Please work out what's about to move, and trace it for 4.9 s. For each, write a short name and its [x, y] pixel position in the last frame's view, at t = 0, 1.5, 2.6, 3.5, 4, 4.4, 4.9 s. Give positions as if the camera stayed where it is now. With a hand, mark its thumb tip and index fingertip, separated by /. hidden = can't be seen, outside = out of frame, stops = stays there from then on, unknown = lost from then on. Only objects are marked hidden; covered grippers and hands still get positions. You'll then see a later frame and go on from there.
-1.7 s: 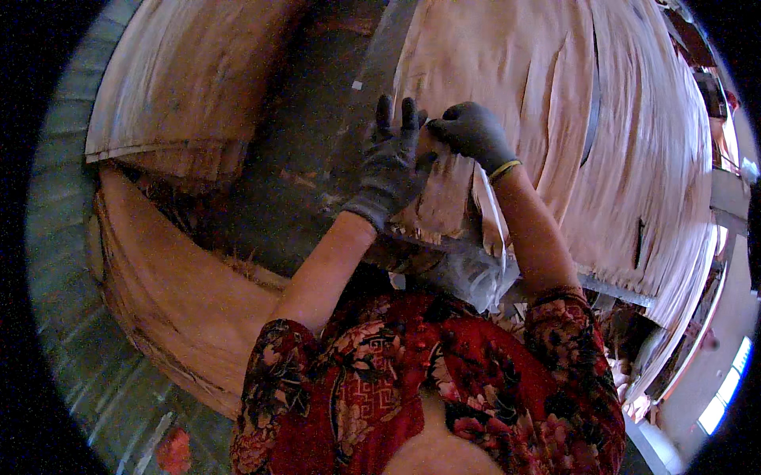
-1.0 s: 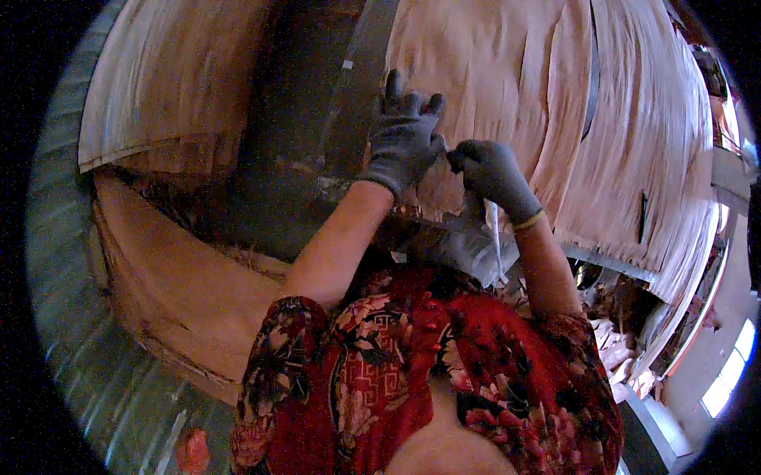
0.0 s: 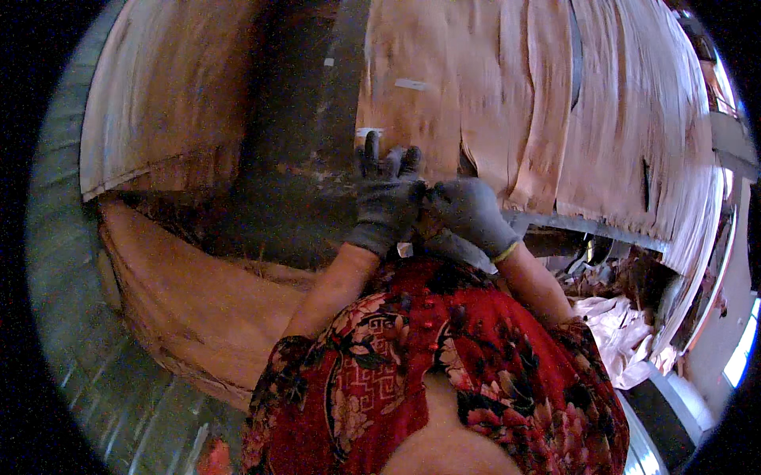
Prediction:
white paper tape strip: [430, 190] [536, 182] [565, 176] [491, 167] [443, 207] [448, 203] [469, 151]
narrow wood veneer sheet: [466, 65] [493, 76] [497, 73] [468, 93] [468, 93] stops
left hand: [417, 185]/[414, 153] [471, 142]/[517, 133] [480, 155]/[496, 158] [428, 179]/[468, 157] [433, 180]/[457, 152] [453, 162]/[446, 103] [438, 168]/[440, 107]
right hand: [432, 201]/[441, 198] [538, 195]/[531, 191] [555, 190]/[537, 190] [490, 183]/[478, 184] [464, 226]/[462, 197] [471, 222]/[470, 199] [471, 165]/[460, 171]

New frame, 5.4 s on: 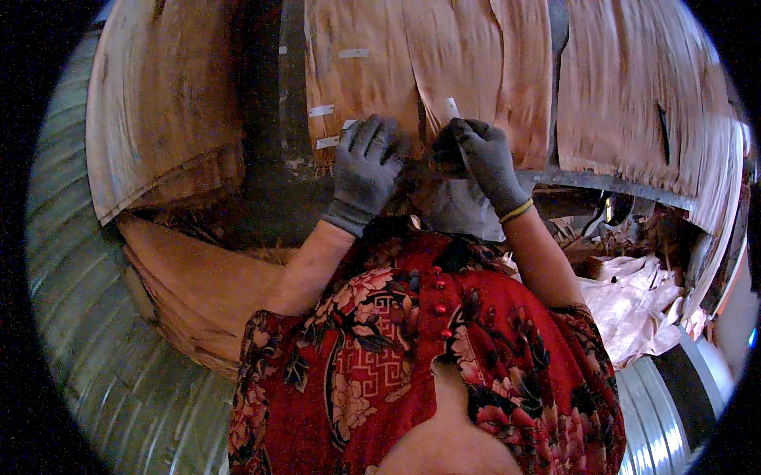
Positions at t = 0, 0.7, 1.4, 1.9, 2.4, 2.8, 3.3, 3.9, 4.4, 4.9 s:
white paper tape strip: [453, 110] [449, 108] [449, 109] [490, 152] [490, 129] [487, 136] [492, 145] [497, 205] [538, 118] [554, 110]
narrow wood veneer sheet: [430, 50] [433, 49] [432, 45] [426, 10] stops
left hand: [395, 161]/[400, 140] [402, 172]/[408, 157] [402, 129]/[387, 89] [415, 85]/[358, 30] [417, 85]/[370, 23] [418, 96]/[386, 47] [419, 92]/[414, 58] [441, 109]/[428, 58] [459, 92]/[437, 18] [496, 48]/outside
right hand: [456, 122]/[446, 132] [452, 123]/[443, 133] [454, 124]/[444, 131] [470, 92]/[455, 103] [432, 68]/[432, 81] [413, 61]/[430, 76] [428, 62]/[443, 77] [488, 139]/[482, 148] [548, 143]/[533, 135] [559, 129]/[546, 123]

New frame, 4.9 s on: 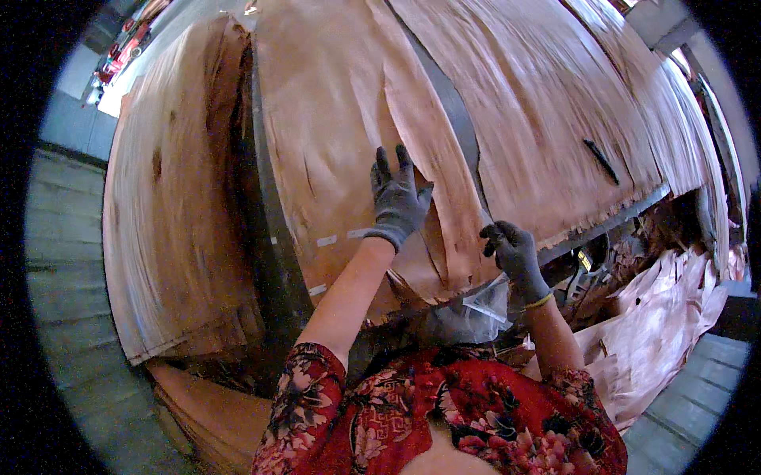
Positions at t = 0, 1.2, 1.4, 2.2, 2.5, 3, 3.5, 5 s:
white paper tape strip: [487, 221] [546, 270] [555, 260] [560, 252] [550, 269] [558, 270] [576, 254] [609, 222]
wide wood veneer sheet: [535, 107] [530, 121] [530, 116] [522, 91] [528, 95] [543, 100] [556, 113] [571, 92]
left hand: [429, 188]/[402, 147] [453, 148]/[426, 120] [442, 147]/[421, 123] [440, 151]/[432, 130] [435, 165]/[417, 137] [430, 166]/[412, 138] [441, 166]/[424, 131] [435, 172]/[425, 143]
right hand: [496, 235]/[486, 235] [588, 238]/[579, 236] [596, 222]/[585, 222] [613, 199]/[608, 194] [607, 215]/[601, 210] [604, 222]/[599, 213] [600, 214]/[593, 206] [647, 184]/[642, 177]

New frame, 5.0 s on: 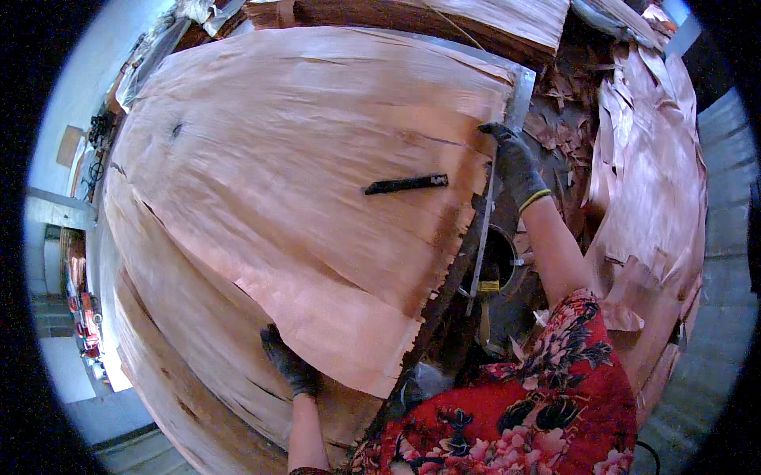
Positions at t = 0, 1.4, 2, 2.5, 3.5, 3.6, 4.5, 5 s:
white paper tape strip: [485, 220] [491, 239] [447, 340] [427, 348] [417, 344] [417, 344] [412, 329] [405, 331]
wide wood veneer sheet: [315, 172] [351, 296] stops
left hand: [302, 337]/[279, 326] [310, 324]/[299, 308] [399, 359]/[370, 333] [378, 346]/[339, 336] [361, 324]/[342, 303] [363, 325]/[348, 301] [390, 329]/[350, 307] [393, 331]/[354, 311]
right hand: [497, 129]/[486, 127] [526, 200]/[511, 191] [425, 376]/[422, 375] [431, 356]/[426, 354] [420, 355]/[418, 358] [420, 355]/[418, 358] [423, 331]/[431, 323] [416, 325]/[432, 309]

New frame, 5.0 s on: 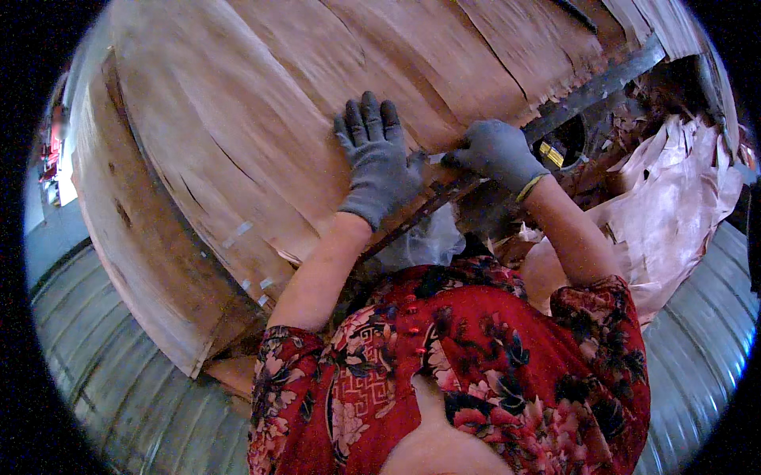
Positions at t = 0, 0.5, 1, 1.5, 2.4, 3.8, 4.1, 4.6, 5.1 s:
white paper tape strip: [435, 158] [437, 178] [439, 203] [422, 189] [429, 144] [526, 119] outside outside outside
narrow wood veneer sheet: [256, 125] [256, 125] [256, 125] [256, 125] [256, 125] [256, 125] [223, 89] [223, 99] [240, 92]
left hand: [418, 151]/[385, 103] [456, 126]/[456, 83] [412, 147]/[410, 117] [407, 194]/[401, 190] [406, 147]/[394, 156] [291, 80]/[256, 56] [302, 58]/[273, 32] [299, 64]/[269, 34] [322, 59]/[307, 27]
right hand: [452, 157]/[476, 151] [460, 166]/[464, 159] [449, 221]/[444, 214] [447, 204]/[442, 204] [457, 138]/[462, 134] [503, 29]/[496, 36] outside outside/[361, 2] outside

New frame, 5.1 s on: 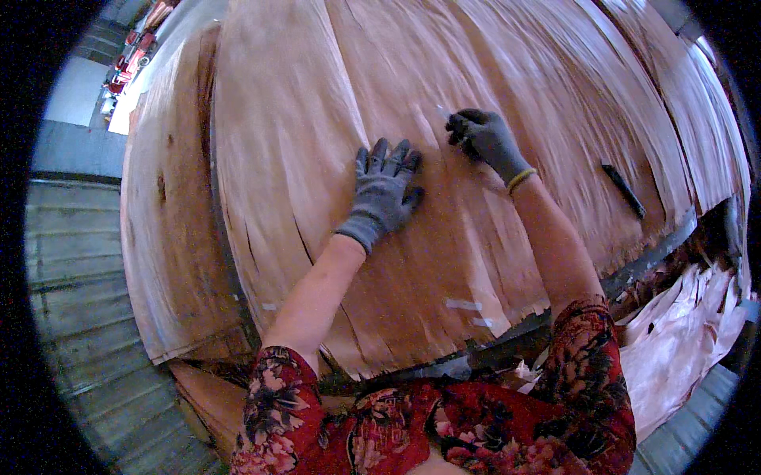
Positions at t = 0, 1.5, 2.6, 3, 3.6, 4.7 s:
white paper tape strip: [442, 114] [448, 196] [482, 249] [311, 189] hidden [344, 341]
left hand: [417, 190]/[415, 153] [441, 169]/[431, 130] [425, 201]/[373, 155] [323, 230]/[287, 205] [320, 210]/[313, 186] [318, 333]/[323, 316]
right hand: [454, 117]/[449, 125] [461, 202]/[476, 201] [489, 254]/[483, 254] [315, 190]/[327, 194] [319, 181]/[336, 174] [376, 352]/[363, 338]

